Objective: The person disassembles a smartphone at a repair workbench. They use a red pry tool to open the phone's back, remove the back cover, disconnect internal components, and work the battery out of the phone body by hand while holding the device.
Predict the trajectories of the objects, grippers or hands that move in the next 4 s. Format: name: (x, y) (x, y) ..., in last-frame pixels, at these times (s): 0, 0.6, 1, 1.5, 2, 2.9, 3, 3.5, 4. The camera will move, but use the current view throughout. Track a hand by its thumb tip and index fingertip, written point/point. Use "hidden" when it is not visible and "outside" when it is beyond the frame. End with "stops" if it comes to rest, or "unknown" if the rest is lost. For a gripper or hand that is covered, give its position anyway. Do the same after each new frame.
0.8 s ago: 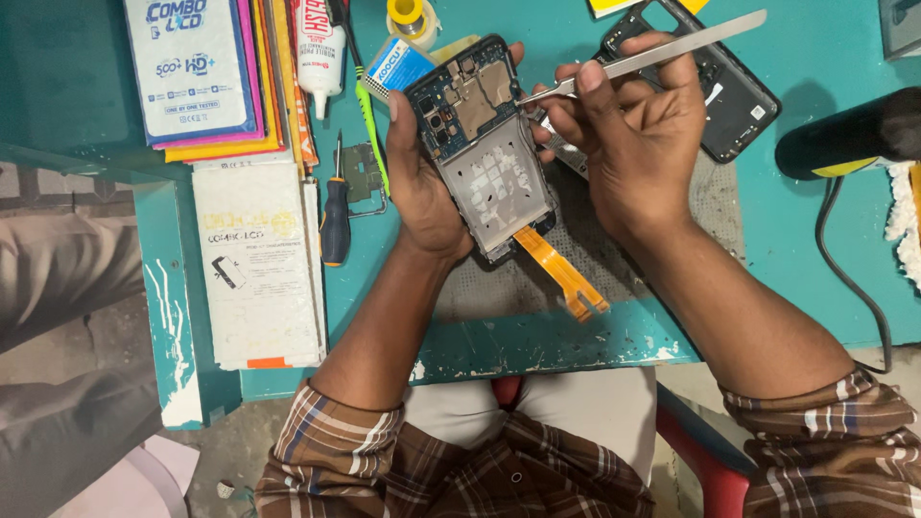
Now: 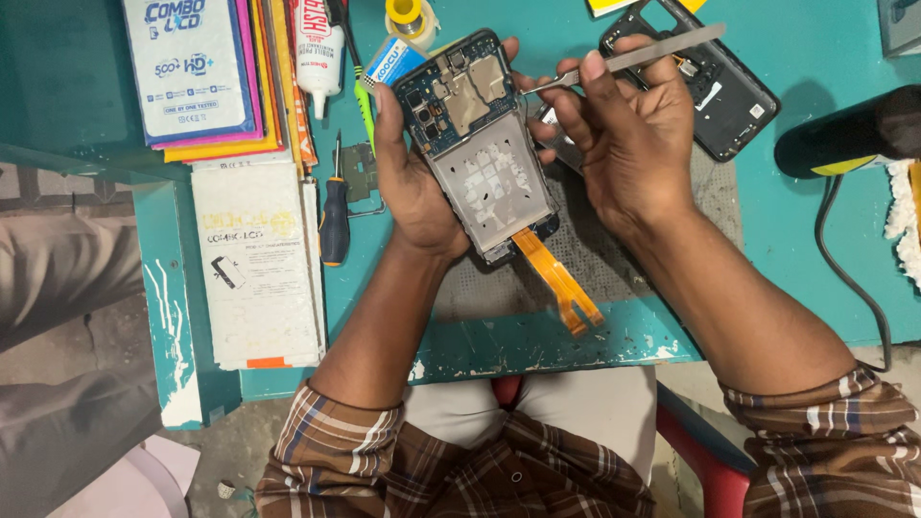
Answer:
opened smartphone with orange flex cable: (478, 148) (471, 145) (486, 153) (473, 145) (485, 148) (503, 188) (505, 204) (505, 241) (522, 219)
metal tweezers: (625, 60) (649, 52) (694, 24) (643, 138) (621, 175) (679, 58) (657, 69) (614, 77) (617, 74)
left hand: (366, 95)/(506, 58) (358, 96)/(500, 55) (378, 95)/(521, 64) (359, 93)/(504, 55) (381, 90)/(511, 58) (467, 83)/(541, 116) (487, 93)/(548, 134) (541, 146)/(533, 160) (481, 150)/(484, 131)
right hand: (600, 62)/(614, 45) (615, 55)/(638, 35) (665, 30)/outside (594, 123)/(635, 93) (585, 147)/(632, 128) (685, 45)/(696, 31) (670, 68)/(671, 44) (649, 111)/(673, 99) (653, 181)/(669, 135)

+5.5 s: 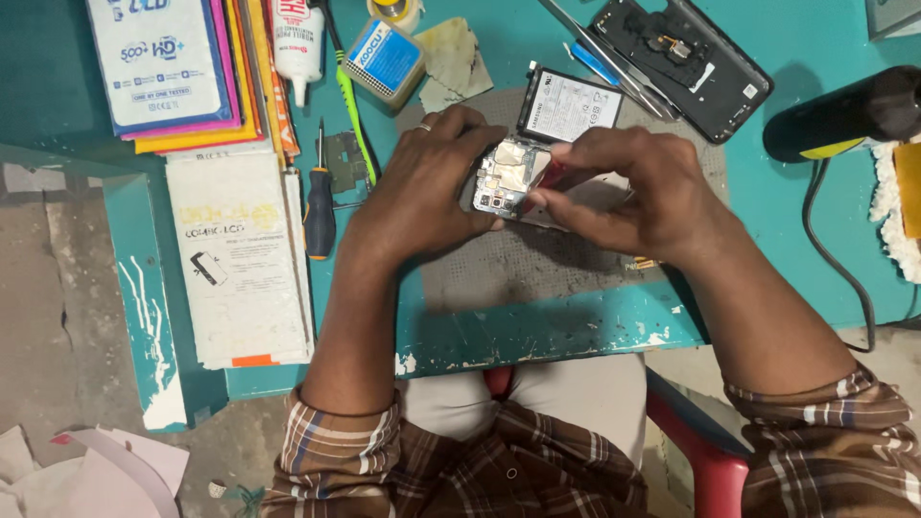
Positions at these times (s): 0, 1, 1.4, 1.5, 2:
red precision screwdriver: (554, 173) (550, 180) (543, 195) (550, 194) (549, 185)
right hand: (545, 193)/(568, 143) (543, 199)/(565, 163) (539, 223)/(555, 192) (536, 218)/(559, 197) (532, 211)/(546, 189)

